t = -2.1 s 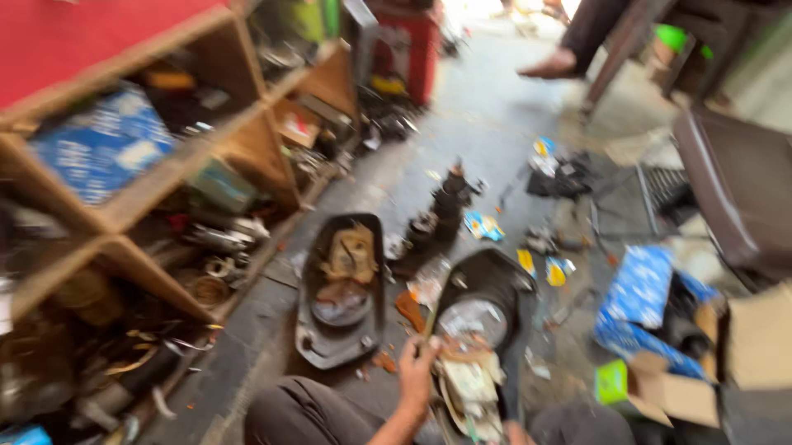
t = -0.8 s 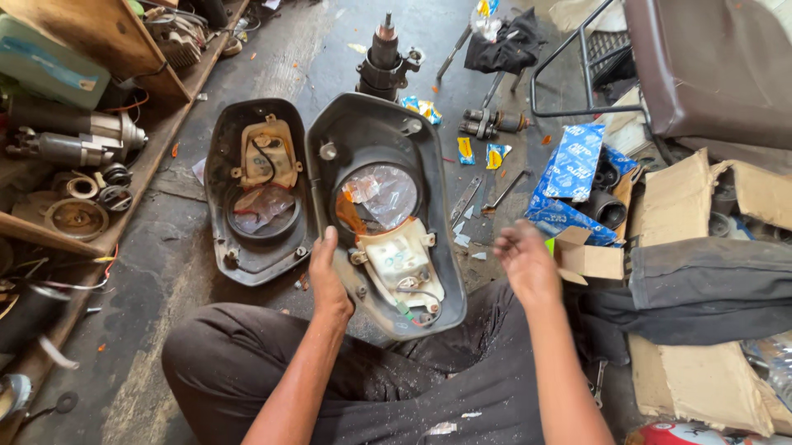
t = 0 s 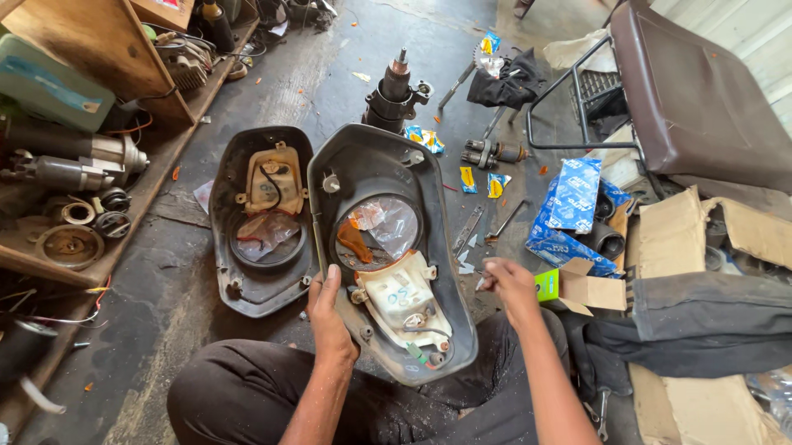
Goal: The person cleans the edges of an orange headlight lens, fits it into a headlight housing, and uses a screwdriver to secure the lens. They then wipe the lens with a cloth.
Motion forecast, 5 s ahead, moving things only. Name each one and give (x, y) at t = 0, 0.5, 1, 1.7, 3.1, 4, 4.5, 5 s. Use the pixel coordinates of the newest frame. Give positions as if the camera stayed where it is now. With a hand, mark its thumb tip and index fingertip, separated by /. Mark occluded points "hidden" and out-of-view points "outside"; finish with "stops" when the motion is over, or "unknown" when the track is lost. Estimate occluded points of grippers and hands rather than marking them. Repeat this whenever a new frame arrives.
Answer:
black headlight housing with white lamp insert: (390, 253) (399, 260) (411, 250) (424, 270) stops
small metal screw: (480, 284) (473, 291) (461, 292) (469, 303) (456, 293) stops
left hand: (331, 269)/(341, 266) (344, 265)/(348, 263) (365, 257)/(361, 254) (366, 277)/(373, 275) (382, 289)/(376, 278) stops
right hand: (486, 259)/(481, 256) (491, 281)/(479, 280) (468, 294)/(469, 285) (469, 306)/(469, 291) (462, 296)/(467, 290) (461, 298)/(466, 293) (458, 295)/(465, 291) (465, 302)/(467, 293)

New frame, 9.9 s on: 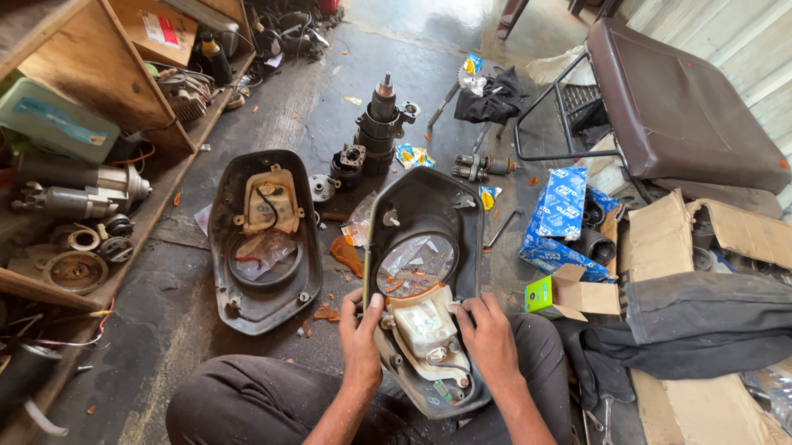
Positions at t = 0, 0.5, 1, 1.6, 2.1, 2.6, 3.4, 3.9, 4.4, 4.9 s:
black headlight housing with white lamp insert: (423, 290) (422, 290) (419, 287) (423, 290) (376, 268) (394, 273) (398, 276) (406, 280) (388, 278) (355, 277)
left hand: (376, 298)/(375, 292) (372, 296)/(374, 293) (368, 293)/(371, 292) (376, 295)/(374, 295) (329, 281)/(319, 273) (344, 290)/(341, 282) (353, 289)/(348, 282) (359, 293)/(353, 286) (343, 289)/(336, 287) (305, 288)/(301, 282)
right hand: (455, 309)/(462, 305) (458, 312)/(463, 307) (455, 311)/(462, 301) (451, 311)/(458, 309) (498, 257)/(463, 249) (427, 307)/(430, 293) (432, 306)/(433, 297) (429, 307)/(440, 301) (431, 298)/(436, 296) (413, 206)/(427, 202)

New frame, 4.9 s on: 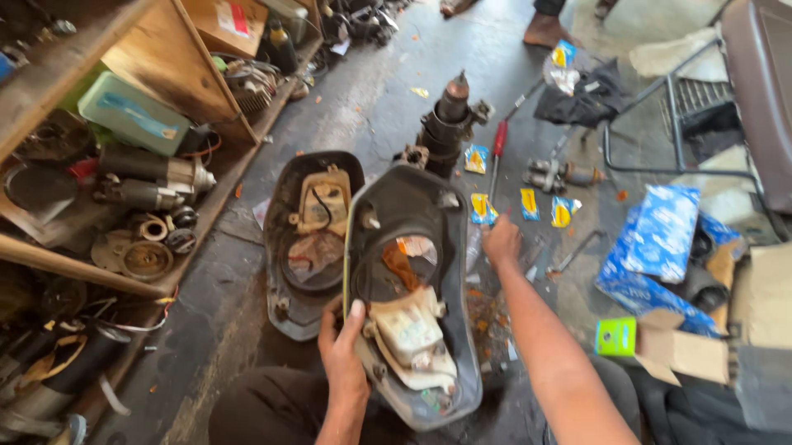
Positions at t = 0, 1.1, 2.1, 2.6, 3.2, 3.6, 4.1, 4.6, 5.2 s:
black headlight housing with white lamp insert: (408, 297) (470, 323) (520, 371) (521, 369) (522, 367) (518, 369) (510, 341) stops
long red-handled screwdriver: (497, 161) outside outside outside outside outside outside (592, 437) outside
left hand: (356, 305)/(352, 295) (417, 315)/(421, 315) (465, 333)/(476, 338) (464, 330)/(474, 335) (463, 330)/(473, 335) (459, 326)/(472, 330) (457, 319)/(467, 327) (456, 317)/(467, 335) (456, 319)/(466, 328)
right hand: (478, 216)/(494, 213) outside/(791, 380) outside outside outside outside/(558, 434) (522, 409)/(535, 391) (520, 396)/(523, 378) (522, 420)/(518, 397)

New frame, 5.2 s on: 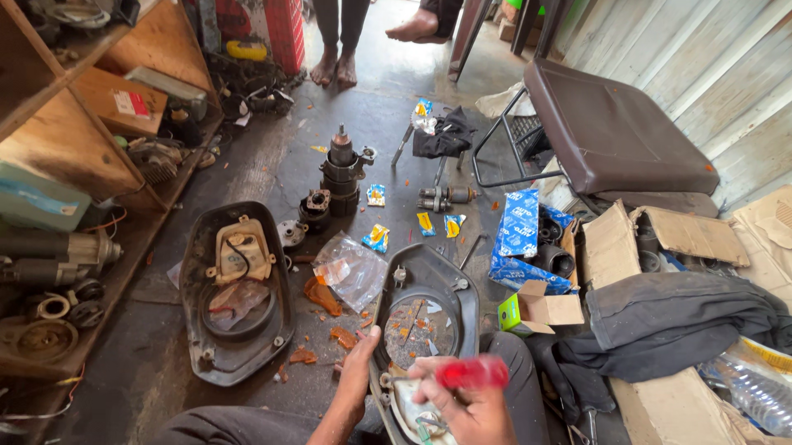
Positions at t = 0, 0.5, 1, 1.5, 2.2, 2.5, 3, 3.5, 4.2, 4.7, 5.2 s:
black headlight housing with white lamp insert: (424, 336) (429, 344) (429, 347) (431, 348) (430, 348) (435, 347) (408, 326) (381, 322) (388, 321) (390, 330) (394, 332)
long red-handled screwdriver: (452, 375) (459, 370) (461, 390) (458, 389) (455, 391) (456, 391) (454, 386) (464, 402) (438, 403) (489, 425) outside
left hand: (372, 330)/(387, 340) (377, 334)/(387, 353) (376, 335)/(389, 347) (376, 337)/(388, 349) (376, 338)/(387, 353) (376, 340)/(387, 338) (370, 343)/(371, 335) (354, 339)/(333, 322) (369, 343)/(339, 318) (373, 344)/(343, 318) (377, 353)/(347, 325)
right hand: (429, 388)/(424, 372) (438, 395)/(431, 375) (436, 402)/(430, 379) (432, 398)/(423, 382) (427, 398)/(430, 379) (432, 404)/(443, 367) (465, 402)/(465, 357) (503, 416)/(503, 388) (498, 429)/(495, 401) outside/(510, 422) outside/(525, 435)

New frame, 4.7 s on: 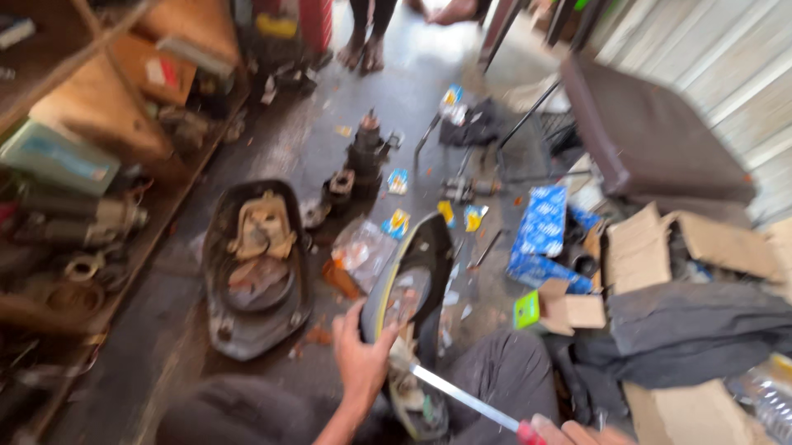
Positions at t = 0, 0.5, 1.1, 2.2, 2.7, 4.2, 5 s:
black headlight housing with white lamp insert: (411, 315) (415, 317) (416, 321) (417, 324) (416, 324) (347, 282) (399, 312)
long red-handled screwdriver: (501, 418) (513, 441) outside outside outside (518, 385) (509, 424)
left hand: (393, 328)/(364, 299) (397, 337)/(369, 307) (396, 342)/(369, 307) (398, 353)/(375, 312) (396, 353)/(375, 311) (311, 315)/(292, 286) (372, 336)/(356, 300)
right hand: outside/(523, 418) outside/(542, 431) outside outside outside/(531, 441) (535, 405)/(538, 382) outside/(531, 423)

